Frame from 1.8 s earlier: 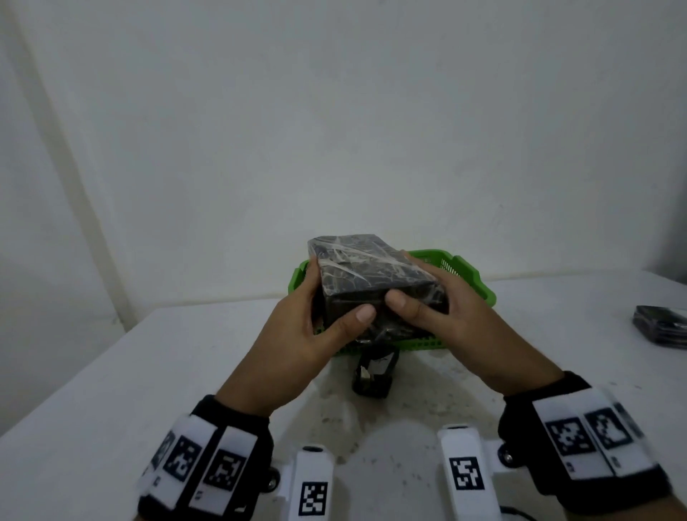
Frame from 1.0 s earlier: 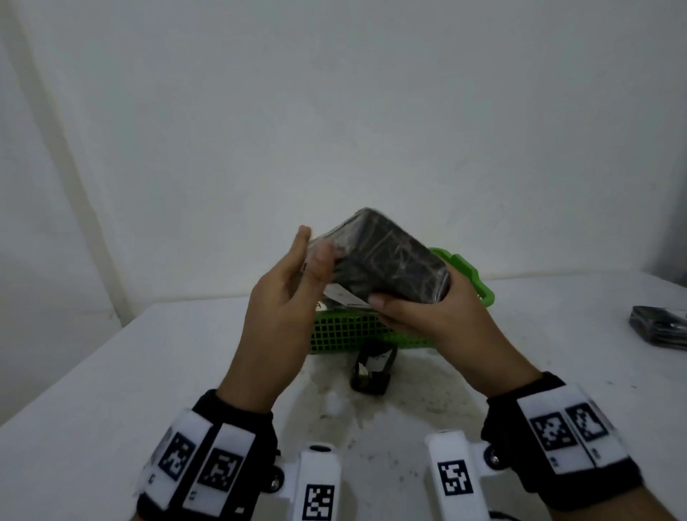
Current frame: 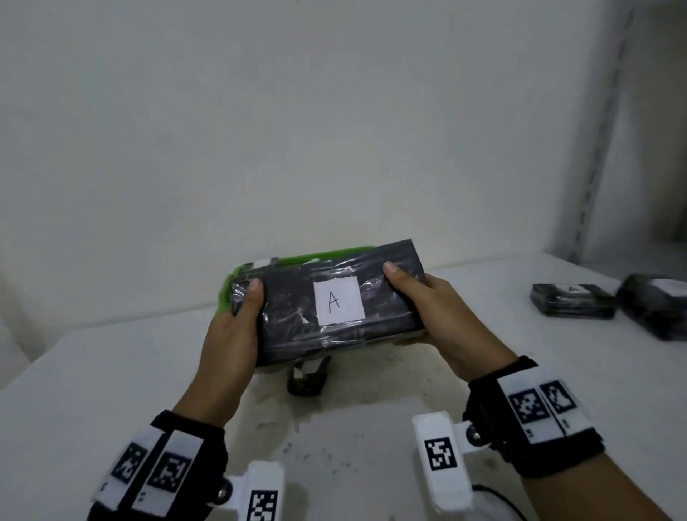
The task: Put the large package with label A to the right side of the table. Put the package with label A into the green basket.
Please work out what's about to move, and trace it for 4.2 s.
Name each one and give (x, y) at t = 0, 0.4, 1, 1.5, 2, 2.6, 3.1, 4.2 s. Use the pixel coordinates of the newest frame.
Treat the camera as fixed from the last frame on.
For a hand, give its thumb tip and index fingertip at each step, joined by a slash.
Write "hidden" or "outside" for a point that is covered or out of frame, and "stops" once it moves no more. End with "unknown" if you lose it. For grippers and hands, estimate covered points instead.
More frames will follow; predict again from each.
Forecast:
large black wrapped package labeled A: (333, 302) (501, 313) (583, 341) (580, 341) (577, 335) stops
small black package with red A label: (307, 377) (307, 377) (307, 377) (307, 377) (307, 377) (307, 377) (317, 359) (297, 329)
left hand: (262, 276)/(284, 289) (448, 267)/(454, 305) (535, 301)/(510, 325) (543, 304)/(525, 324) (523, 284)/(490, 306) (352, 334)/(326, 305) (321, 378)/(297, 380) (295, 355)/(290, 321)
right hand: (388, 265)/(379, 279) (573, 278)/(555, 302) (644, 329)/(643, 333) (648, 326)/(662, 337) (642, 294)/(678, 285) (404, 342)/(422, 284) (332, 378)/(313, 359) (312, 334)/(310, 315)

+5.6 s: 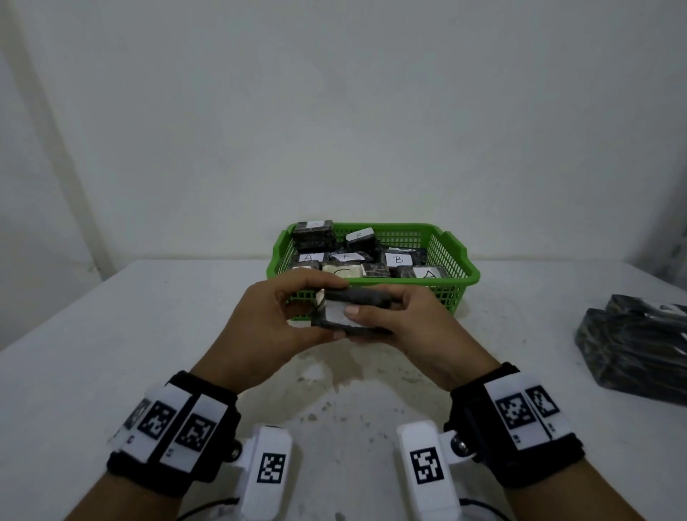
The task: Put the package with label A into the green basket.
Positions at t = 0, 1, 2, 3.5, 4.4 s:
small black package with red A label: (350, 310) (348, 300) (346, 298) (342, 299) (336, 302)
left hand: (344, 336)/(343, 287) (340, 321)/(341, 279) (341, 324)/(339, 273) (346, 322)/(340, 283) (322, 317)/(341, 274)
right hand: (350, 313)/(345, 296) (356, 318)/(356, 283) (353, 313)/(357, 282) (349, 297)/(330, 293) (333, 320)/(348, 275)

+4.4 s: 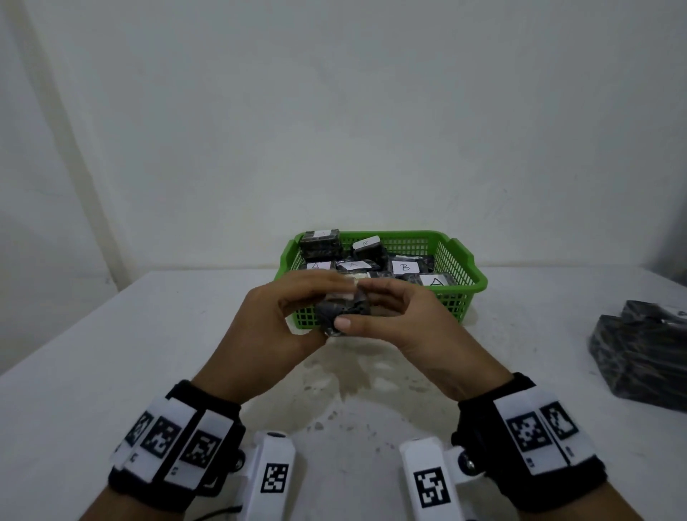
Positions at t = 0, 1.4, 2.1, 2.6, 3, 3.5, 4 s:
small black package with red A label: (341, 310) (335, 318) (350, 331) (341, 288) (339, 240) (318, 250) (315, 255)
left hand: (327, 325)/(345, 283) (340, 323)/(342, 296) (340, 307)/(344, 274) (322, 281)/(314, 267) (311, 221)/(306, 235) (294, 254)/(298, 264) (290, 252)/(297, 264)
right hand: (337, 329)/(352, 284) (350, 307)/(337, 293) (361, 319)/(362, 288) (363, 289)/(361, 285) (353, 230)/(354, 237) (322, 242)/(335, 246) (319, 250)/(329, 250)

